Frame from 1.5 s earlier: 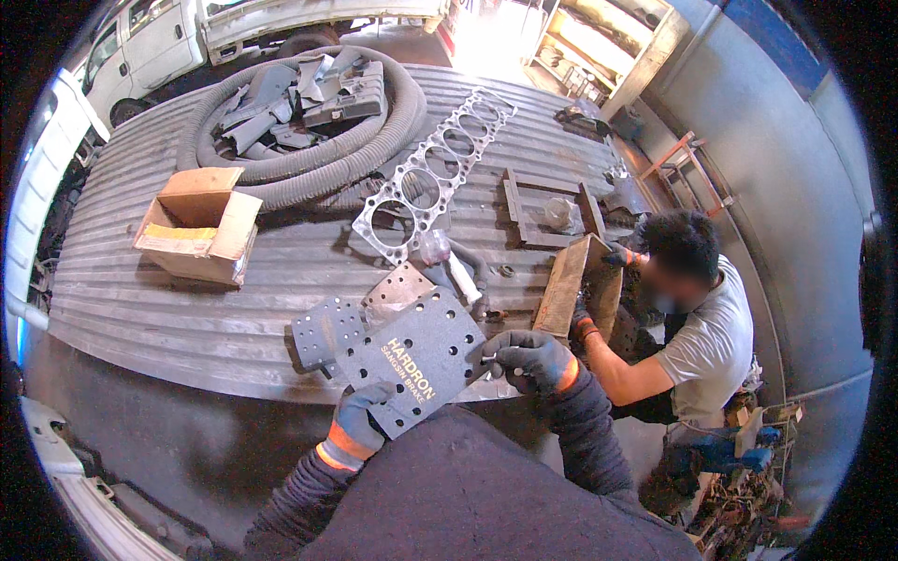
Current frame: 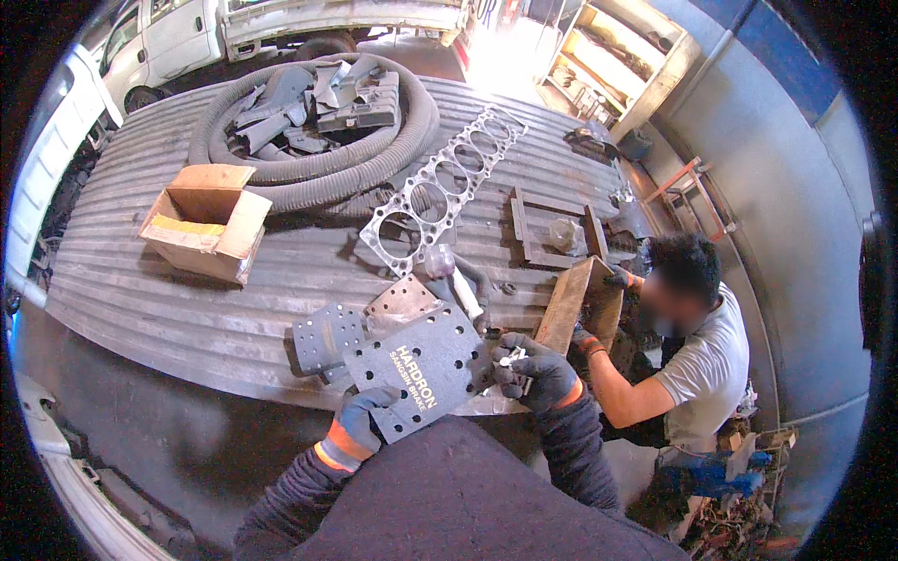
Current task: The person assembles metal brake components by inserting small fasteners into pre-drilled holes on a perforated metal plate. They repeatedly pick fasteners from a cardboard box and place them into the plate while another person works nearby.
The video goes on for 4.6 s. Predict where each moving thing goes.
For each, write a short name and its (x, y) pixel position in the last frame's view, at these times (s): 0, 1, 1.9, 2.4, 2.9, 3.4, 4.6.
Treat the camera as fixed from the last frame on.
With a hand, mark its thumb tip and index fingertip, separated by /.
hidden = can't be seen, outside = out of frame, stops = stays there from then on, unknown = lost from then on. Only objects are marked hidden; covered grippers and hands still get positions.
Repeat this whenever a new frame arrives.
handful of small metal rivets: (511, 362) (506, 364) (485, 327) (503, 333) (488, 359) (488, 367) (521, 357)
left hand: (391, 397)/(405, 366) (388, 401)/(401, 392) (396, 395)/(411, 376) (396, 393)/(409, 375) (395, 395)/(410, 380) (395, 399)/(407, 379) (391, 396)/(406, 366)
right hand: (517, 360)/(501, 340) (506, 335)/(484, 328) (501, 304)/(479, 297) (525, 290)/(498, 291) (482, 365)/(479, 353) (480, 375)/(472, 368) (515, 348)/(490, 338)

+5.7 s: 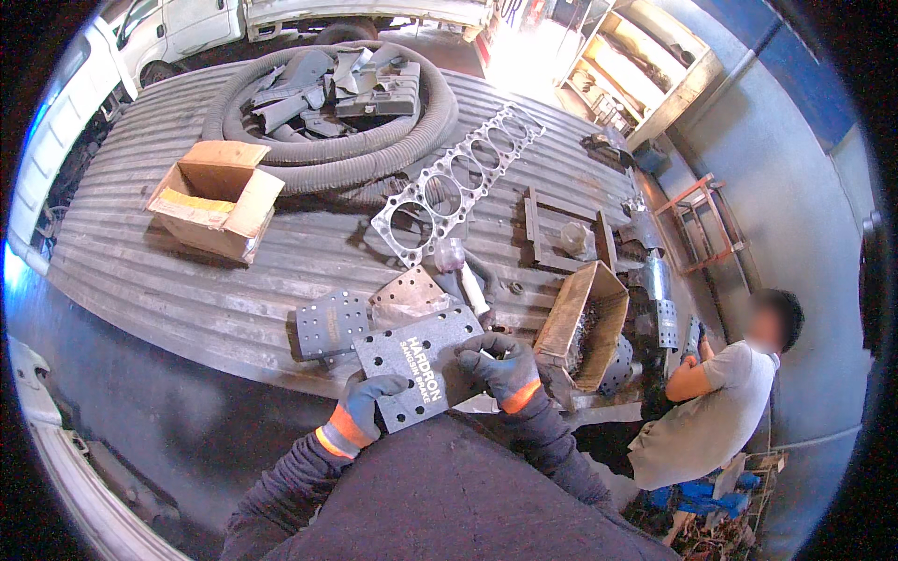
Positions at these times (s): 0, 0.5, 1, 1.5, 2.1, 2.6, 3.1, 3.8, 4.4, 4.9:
grey perforated HARDRON brake lining plate: (425, 367) (426, 368) (425, 369) (428, 367) (424, 358) (410, 352) (415, 356) (424, 331) (430, 371) (375, 327)
handful of small metal rivets: (487, 353) (481, 352) (490, 362) (502, 361) (517, 360) (472, 361) (483, 374) (462, 373) (474, 365) (482, 359)
left hand: (396, 388)/(414, 365) (394, 391)/(406, 369) (398, 386)/(413, 373) (393, 386)/(406, 375) (392, 382)/(406, 354) (381, 376)/(402, 358) (381, 380)/(398, 367) (397, 371)/(411, 349) (366, 358)/(395, 333) (330, 341)/(344, 321)
right hand: (465, 355)/(465, 350) (466, 352)/(462, 343) (474, 365)/(475, 358) (488, 354)/(482, 343) (538, 341)/(515, 335) (472, 360)/(471, 348) (469, 368)/(467, 361) (475, 341)/(467, 357) (475, 334)/(470, 345) (480, 331)/(473, 340)

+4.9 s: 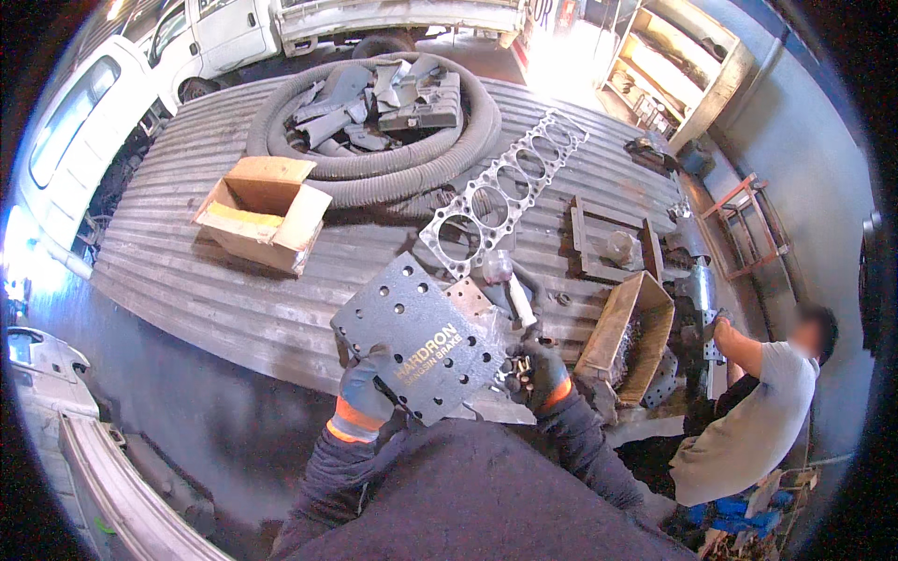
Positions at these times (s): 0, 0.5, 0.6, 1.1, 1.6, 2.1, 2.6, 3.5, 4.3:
grey perforated HARDRON brake lining plate: (417, 339) (435, 360) (441, 358) (496, 375) (510, 386) (475, 370) (469, 356) (501, 358) (555, 365)
handful of small metal rivets: (522, 370) (534, 383) (538, 375) (563, 384) hidden hidden hidden hidden hidden
left hand: (373, 352)/(387, 334) (406, 366)/(424, 347) (412, 363)/(432, 344) (477, 381)/(486, 361) (490, 394)/(495, 375) (454, 374)/(463, 357) (445, 355)/(451, 340) (485, 347)/(492, 341) (548, 354)/(547, 355)
right hand: (520, 342)/(514, 351) (534, 366)/(523, 354) (549, 361)/(536, 350) (560, 397)/(556, 383) (574, 388)/(563, 387) (550, 371)/(536, 370) (544, 369)/(539, 368) (569, 362)/(560, 364) (603, 377)/(592, 374)

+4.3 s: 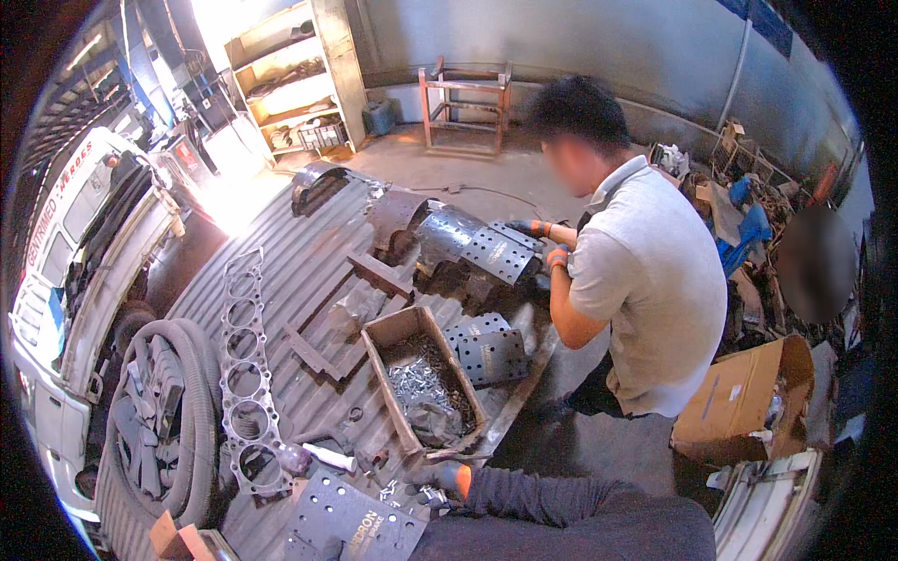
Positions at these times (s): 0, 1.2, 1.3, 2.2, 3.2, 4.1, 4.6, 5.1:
grey perforated HARDRON brake lining plate: (354, 525) (391, 538) (383, 529) (390, 498) (367, 520) (329, 534) (329, 545) (330, 546)
left hand: (331, 535)/(344, 522) (361, 549)/(377, 537) (362, 542)/(377, 530) (369, 513)/(386, 500) (341, 536)/(357, 518) (326, 556)/(313, 534) outside/(315, 547) outside/(316, 546)
right hand: (407, 480)/(399, 483) (465, 428)/(458, 440) (470, 398)/(465, 410) (451, 282)/(444, 291) (463, 330)/(458, 330) (376, 510)/(377, 507) (374, 526)/(381, 520) (379, 528)/(382, 509)

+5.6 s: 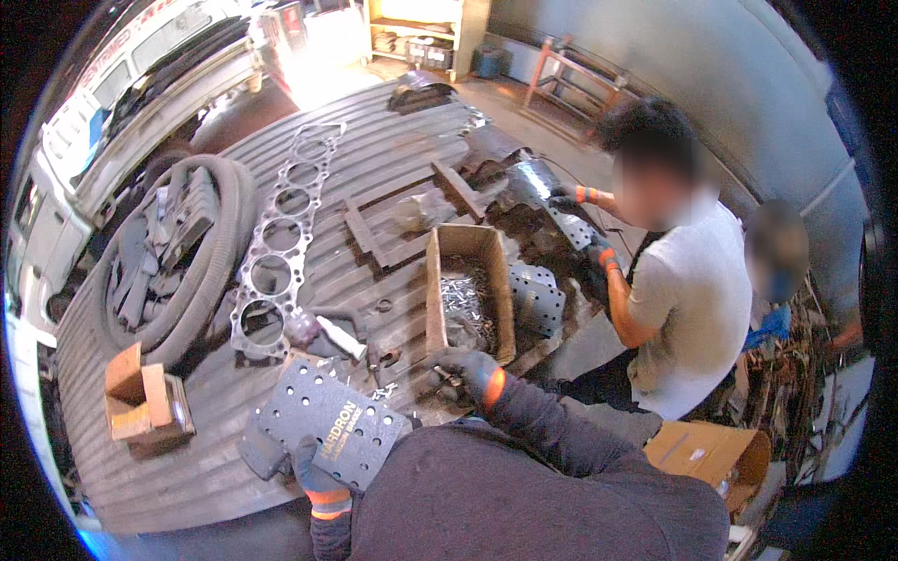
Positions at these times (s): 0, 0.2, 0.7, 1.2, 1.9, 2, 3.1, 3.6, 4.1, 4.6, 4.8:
handful of small metal rivets: hidden hidden hidden (367, 431) (383, 404) (384, 402) hidden (390, 419) hidden hidden hidden
left hand: (307, 441)/(318, 421) (315, 445)/(317, 425) (322, 439)/(322, 418) (323, 442)/(321, 427) (325, 445)/(325, 432) (325, 444)/(324, 430) (310, 436)/(320, 418) (325, 444)/(328, 432) stops
right hand: (442, 374)/(427, 367) (445, 368)/(431, 358) (407, 396)/(398, 390) (369, 418)/(360, 424) (368, 427)/(374, 420) (368, 419)/(373, 413) (388, 407)/(375, 410) (390, 424)/(383, 421) (386, 447)/(383, 442) (383, 440)/(383, 436) (385, 435)/(385, 414)

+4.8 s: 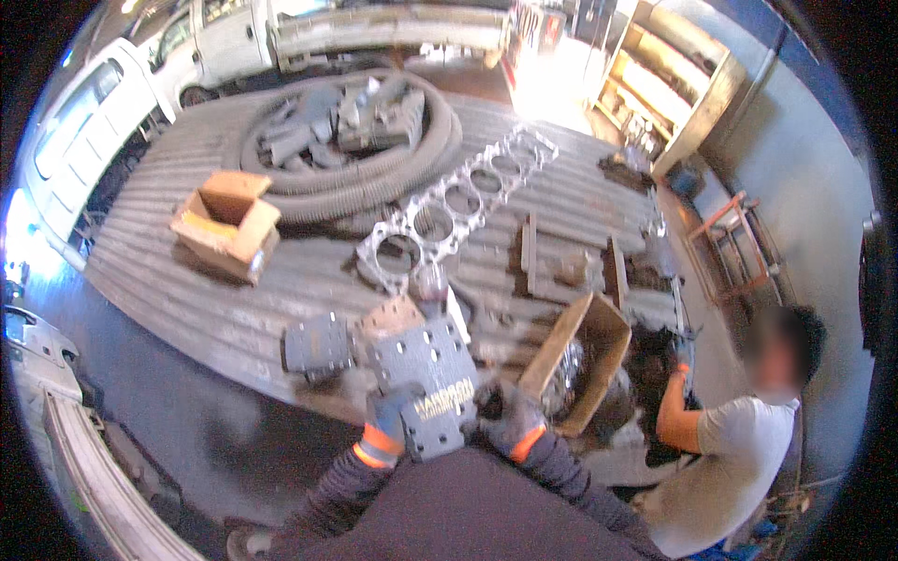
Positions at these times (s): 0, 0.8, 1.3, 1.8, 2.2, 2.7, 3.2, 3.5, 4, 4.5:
grey perforated HARDRON brake lining plate: (427, 386) (411, 340) (403, 352) (407, 351) (411, 354) (418, 356) (436, 361) (434, 363) (432, 366) (427, 367)
left hand: (406, 391)/(416, 387) (390, 353)/(402, 338) (383, 368)/(404, 358) (380, 363)/(399, 354) (382, 360)/(406, 353) (387, 364)/(408, 357) (411, 366)/(438, 363) (408, 369)/(428, 362) (409, 370)/(428, 365) (401, 369)/(424, 367)
right hand: (466, 423)/(479, 408) (517, 378)/(504, 387) (500, 386)/(479, 374) (478, 393)/(462, 387) (484, 390)/(468, 383) (481, 392)/(462, 389) (489, 398)/(471, 394) (492, 401)/(474, 394) (494, 399)/(475, 397) (497, 396)/(477, 393)

